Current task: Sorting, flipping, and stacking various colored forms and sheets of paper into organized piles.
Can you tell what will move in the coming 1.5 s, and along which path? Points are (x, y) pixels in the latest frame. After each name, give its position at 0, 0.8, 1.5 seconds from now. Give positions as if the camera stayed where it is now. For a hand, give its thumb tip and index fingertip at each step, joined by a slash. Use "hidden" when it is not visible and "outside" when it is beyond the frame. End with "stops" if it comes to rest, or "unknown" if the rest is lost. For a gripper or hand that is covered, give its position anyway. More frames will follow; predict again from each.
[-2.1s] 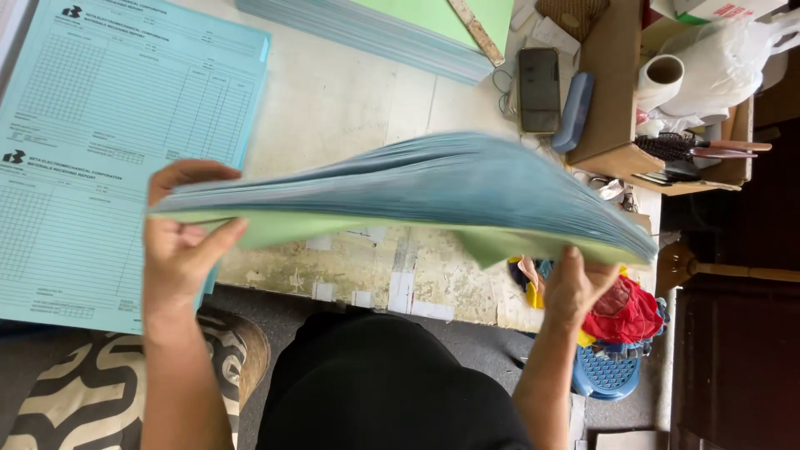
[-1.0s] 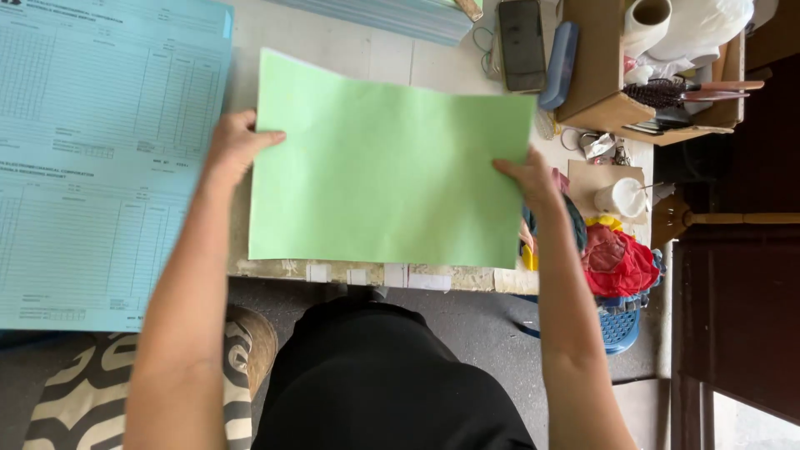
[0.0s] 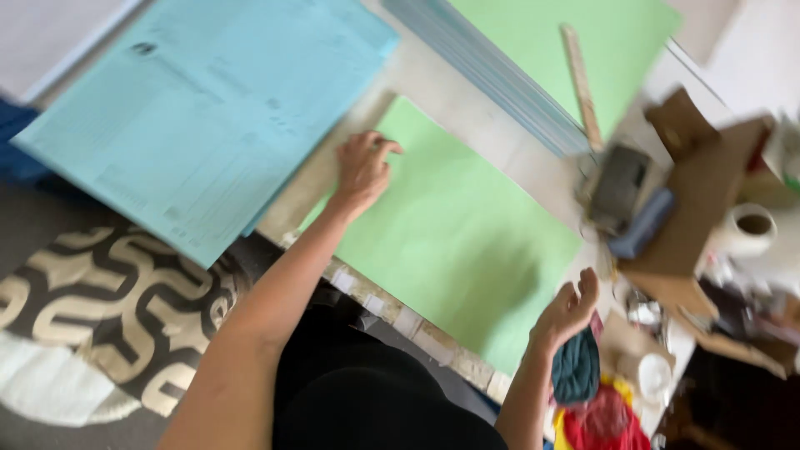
left hand: (384, 163)/(397, 151) (88, 344)/(97, 330) outside
right hand: (568, 284)/(590, 270) (161, 311)/(147, 302) (192, 315)/(183, 274)

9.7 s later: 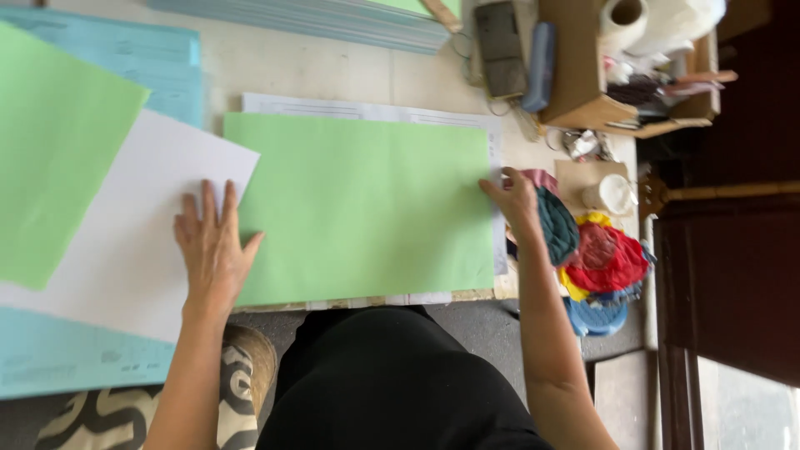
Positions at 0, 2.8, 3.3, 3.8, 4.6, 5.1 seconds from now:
paper stack with green cover: (365, 206) (380, 182) (361, 185) (371, 182) (400, 127) (395, 182)
right hand: (485, 184)/(504, 172) (502, 201)/(503, 186) (491, 196)/(488, 188) (490, 195)/(489, 185) (583, 176)/(608, 160) (549, 173)/(570, 150)

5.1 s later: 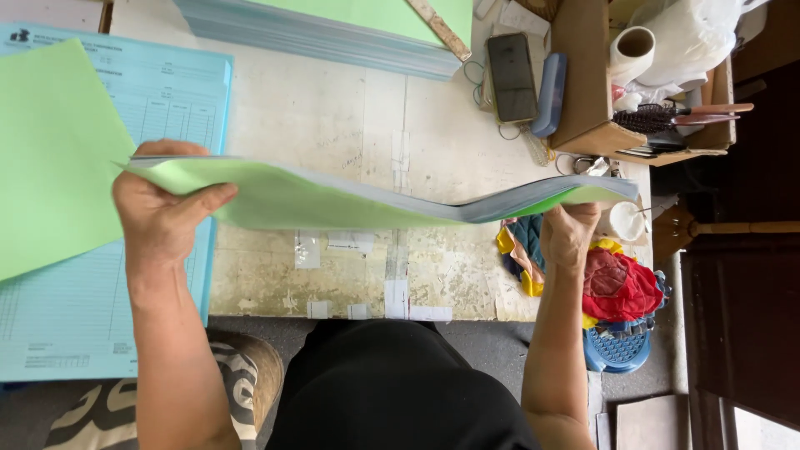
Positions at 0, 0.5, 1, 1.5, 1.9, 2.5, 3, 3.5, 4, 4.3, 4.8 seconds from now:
paper stack with green cover: (388, 206) (379, 194) (382, 172) (377, 177) (389, 182) (385, 186) (395, 185) (394, 67) (312, 14) (317, 5) outside
left hand: (227, 189)/(194, 149) (220, 192)/(198, 173) (236, 199)/(223, 179) (236, 206)/(219, 175) (265, 205)/(262, 188) (250, 209)/(245, 202) (249, 202)/(245, 189) (230, 21)/(216, 3) unknown
right hand: (545, 201)/(566, 178) (543, 197)/(558, 183) (528, 202)/(542, 188) (511, 212)/(514, 207) (512, 211)/(520, 189) (507, 217)/(506, 206) (518, 236)/(525, 228) (539, 115)/(544, 99) (459, 44)/(459, 31) (451, 49)/(450, 39) (468, 42)/(469, 25)

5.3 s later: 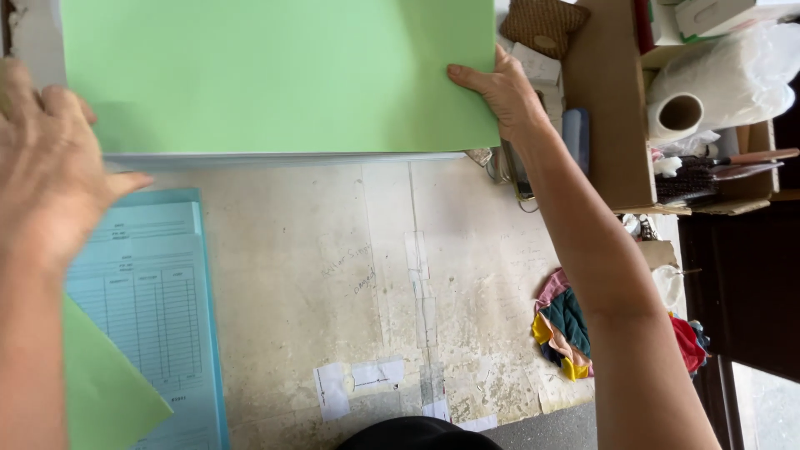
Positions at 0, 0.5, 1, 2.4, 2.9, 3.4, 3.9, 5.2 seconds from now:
paper stack with green cover: (285, 56) (259, 66) (278, 207) stops
loose green sheet: (94, 387) (94, 387) (94, 387) outside outside (282, 404) (270, 379) outside
worn flat ruler: (479, 156) (479, 156) (475, 152) (340, 269) stops
left hand: (165, 166)/(109, 118) (295, 185)/(281, 140) (292, 177)/(277, 137) (181, 367)/(155, 357) outside/(313, 441) outside outside outside
right hand: (449, 68)/(451, 44) (469, 62)/(480, 53) (474, 147)/(459, 165) (412, 255)/(408, 243) (368, 401)/(326, 404) (389, 436)/(381, 409) (322, 348)/(332, 311) outside

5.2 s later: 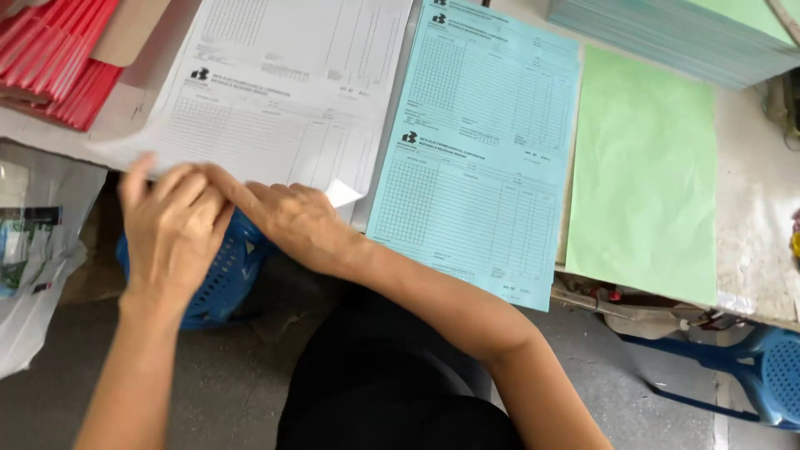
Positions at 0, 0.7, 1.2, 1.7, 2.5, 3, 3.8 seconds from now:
bunch of white and blue forms: (281, 87) (487, 144) (521, 149) (717, 140) (538, 140) (612, 177) (530, 134)
white printed form: hidden (297, 81) (292, 52) (484, 138) (426, 91) hidden hidden
white printed form: hidden hidden (342, 79) (342, 79) (342, 79) (340, 145) (398, 195)
left hand: (227, 197)/(222, 185) (264, 186)/(267, 180) (264, 139)/(264, 110) (460, 248)/(470, 239) (457, 231)/(464, 216) (284, 189)/(291, 172) (456, 253)/(458, 240)
right hand: (263, 218)/(221, 154) (486, 300)/(499, 269) (497, 276)/(500, 266) (601, 230)/(598, 202) (493, 247)/(489, 227) (658, 229)/(688, 199) (511, 258)/(505, 233)

